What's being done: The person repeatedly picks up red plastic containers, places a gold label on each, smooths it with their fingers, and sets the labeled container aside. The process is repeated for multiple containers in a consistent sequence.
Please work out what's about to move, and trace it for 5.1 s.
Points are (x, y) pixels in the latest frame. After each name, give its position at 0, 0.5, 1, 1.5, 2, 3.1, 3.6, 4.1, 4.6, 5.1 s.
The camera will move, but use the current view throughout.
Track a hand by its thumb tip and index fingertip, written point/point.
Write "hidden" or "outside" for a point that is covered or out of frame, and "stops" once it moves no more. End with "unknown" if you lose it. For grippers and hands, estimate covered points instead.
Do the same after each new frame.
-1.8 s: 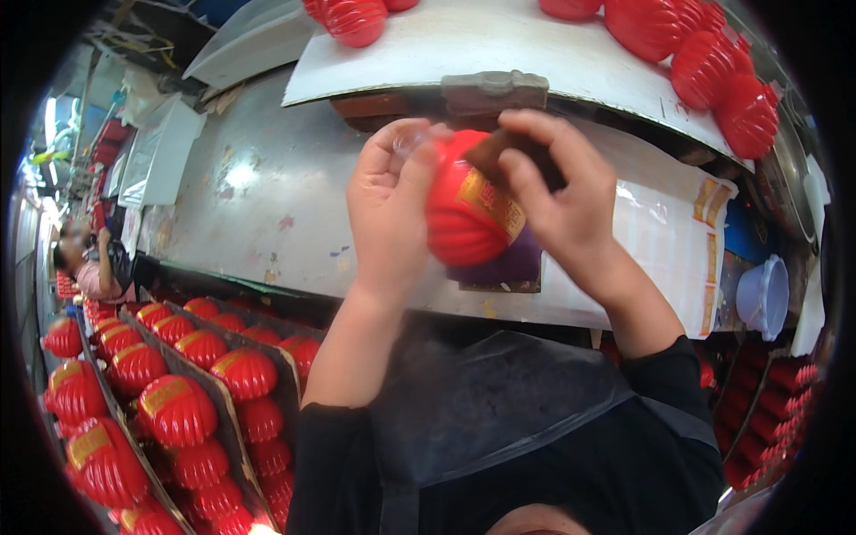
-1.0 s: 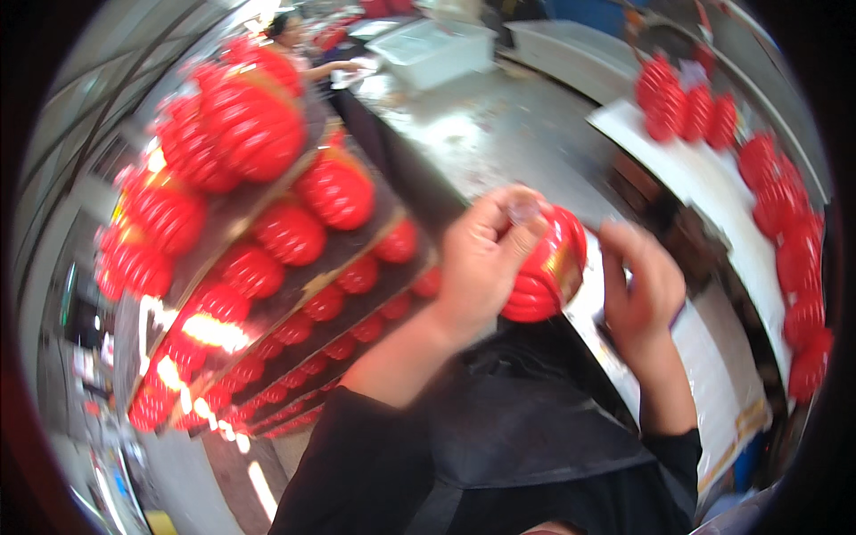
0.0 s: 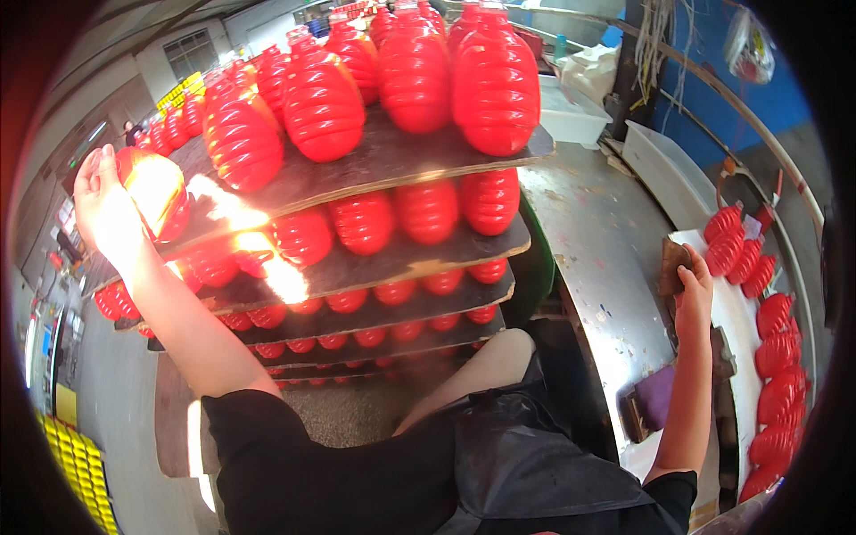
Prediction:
red ribbed plastic bottle: (778, 354) (778, 354) (774, 354) (776, 350) (698, 387) (699, 377) stops
flat brown scraper: (675, 267) (708, 339) (781, 357) (774, 376) (707, 395) outside hidden hidden hidden hidden
right hand: (679, 268)/(680, 243) (718, 306)/(708, 317) (796, 333)/(803, 341) (790, 336)/(793, 345) (721, 354)/(717, 365) unknown

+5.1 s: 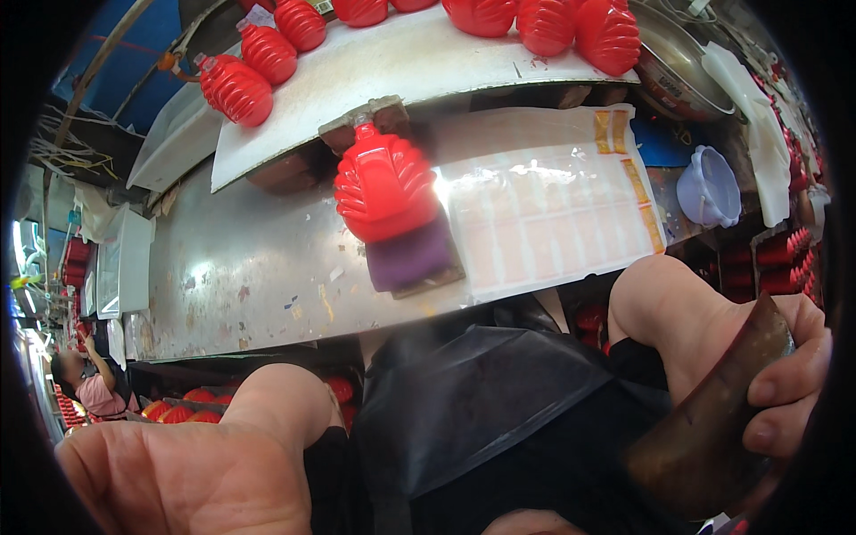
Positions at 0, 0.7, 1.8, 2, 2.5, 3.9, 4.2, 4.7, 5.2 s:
flat brown scraper: (709, 421) (683, 401) (716, 394) (713, 391) (692, 375) (493, 219) (465, 223) (496, 232) (572, 255)

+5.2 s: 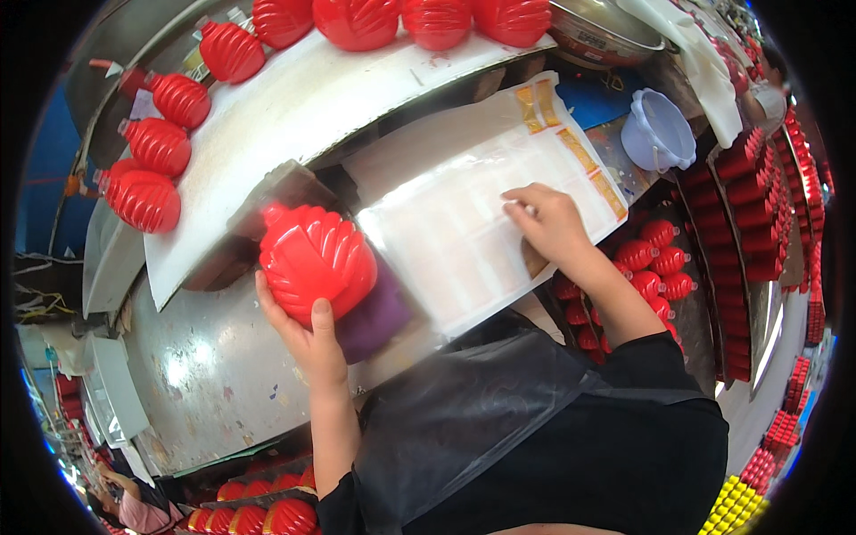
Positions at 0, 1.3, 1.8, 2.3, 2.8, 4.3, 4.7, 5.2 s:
flat brown scraper: (532, 254) hidden (549, 258) hidden hidden hidden (392, 302) (382, 283)
gold label: hidden (538, 212) (489, 241) (305, 248) (310, 252) (312, 255) (305, 266) (316, 259)
left hand: (318, 295)/(260, 271) (324, 284)/(265, 269) (336, 289)/(275, 267) (295, 273)/(250, 242) (292, 236)/(274, 220) (303, 265)/(287, 240) (321, 275)/(263, 240) (351, 284)/(268, 253)
right hand: (510, 208)/(507, 198) (565, 268)/(550, 240) (490, 229)/(494, 237) (345, 287)/(314, 279) (361, 284)/(320, 282) (366, 273)/(335, 267) (348, 278)/(320, 256) (323, 255)/(292, 226)

